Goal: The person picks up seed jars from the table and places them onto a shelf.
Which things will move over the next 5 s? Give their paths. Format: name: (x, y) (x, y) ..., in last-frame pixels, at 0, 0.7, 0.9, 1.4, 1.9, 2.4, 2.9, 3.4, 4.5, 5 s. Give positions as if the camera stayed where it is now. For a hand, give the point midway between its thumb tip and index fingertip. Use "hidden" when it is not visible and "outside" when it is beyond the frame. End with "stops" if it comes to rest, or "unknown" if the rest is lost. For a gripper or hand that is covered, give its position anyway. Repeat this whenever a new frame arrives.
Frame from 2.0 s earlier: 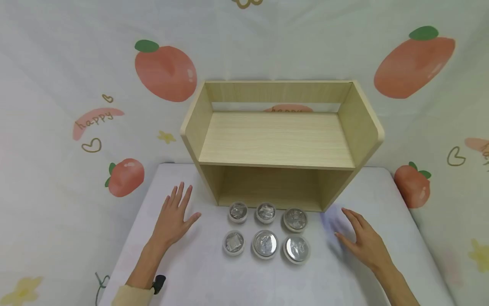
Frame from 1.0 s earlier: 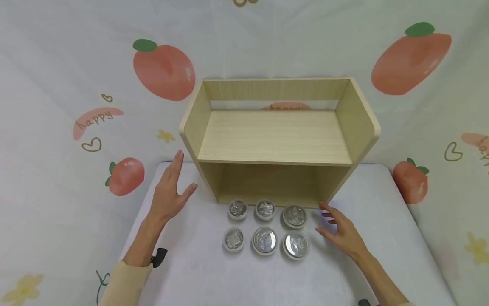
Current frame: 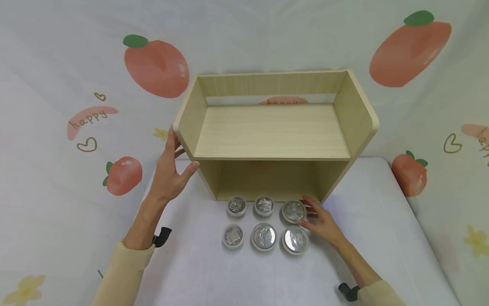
large seed jar with silver lid: (293, 212) (293, 212) (292, 212) (292, 211) (297, 205) (297, 199) (295, 191) (296, 185) (297, 180) (297, 181)
left hand: (182, 146) (179, 125) (180, 118) (178, 114) stops
right hand: (301, 212) (293, 211) (292, 211) (292, 210) (296, 205) (297, 199) (295, 190) (296, 184) stops

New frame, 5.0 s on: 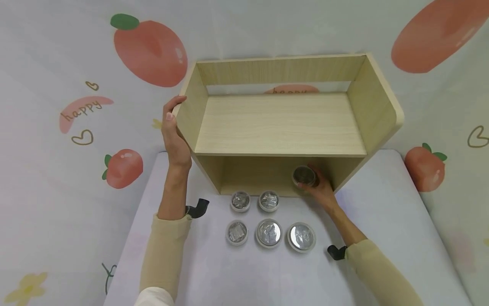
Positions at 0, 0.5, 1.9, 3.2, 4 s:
right hand: (303, 175) (305, 174) (312, 182) (310, 215) (301, 232)

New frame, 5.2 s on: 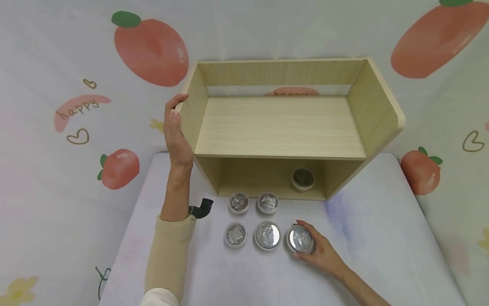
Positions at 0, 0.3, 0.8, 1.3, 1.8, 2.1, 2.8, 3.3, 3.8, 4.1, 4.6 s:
large seed jar with silver lid: (300, 240) (300, 240) (300, 235) (300, 226) (298, 215) (294, 206) (283, 192) (277, 181) (275, 174) (275, 170) (272, 169)
right hand: (295, 240) (295, 240) (295, 235) (296, 227) (293, 216) (289, 207) (280, 192) (274, 180) (273, 174) (273, 169) (271, 167)

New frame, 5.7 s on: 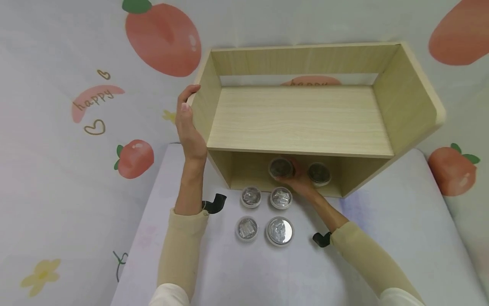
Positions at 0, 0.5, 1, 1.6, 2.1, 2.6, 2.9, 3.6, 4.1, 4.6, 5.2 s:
right hand: (279, 168) (278, 168) (279, 168) (280, 166) (285, 164) (290, 170) (293, 178) (297, 203) (292, 216) (288, 225) (284, 231)

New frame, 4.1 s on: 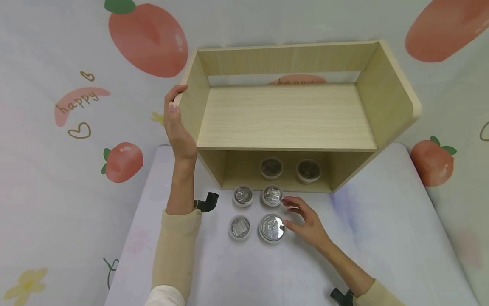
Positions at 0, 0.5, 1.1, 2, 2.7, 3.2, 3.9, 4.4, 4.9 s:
large seed jar with silver lid: (272, 228) (272, 228) (272, 228) (272, 228) (273, 228) (277, 226) (275, 215) (268, 204) (260, 193)
right hand: (283, 212) (279, 222) (276, 228) (271, 229) (272, 229) (275, 227) (274, 216) (266, 205) (259, 193)

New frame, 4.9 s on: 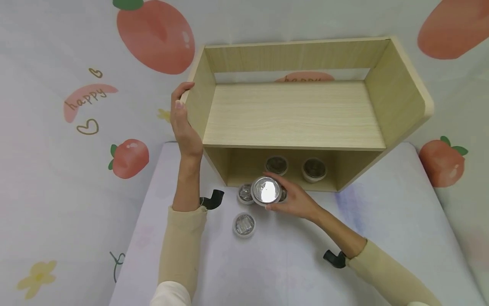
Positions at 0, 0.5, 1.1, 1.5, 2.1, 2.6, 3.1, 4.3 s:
large seed jar with silver lid: (266, 191) (263, 179) (256, 168) (249, 162) (244, 160) (242, 159) (243, 161) (242, 163)
right hand: (264, 191) (261, 180) (253, 168) (247, 161) (242, 158) (239, 157) (239, 159) (239, 162)

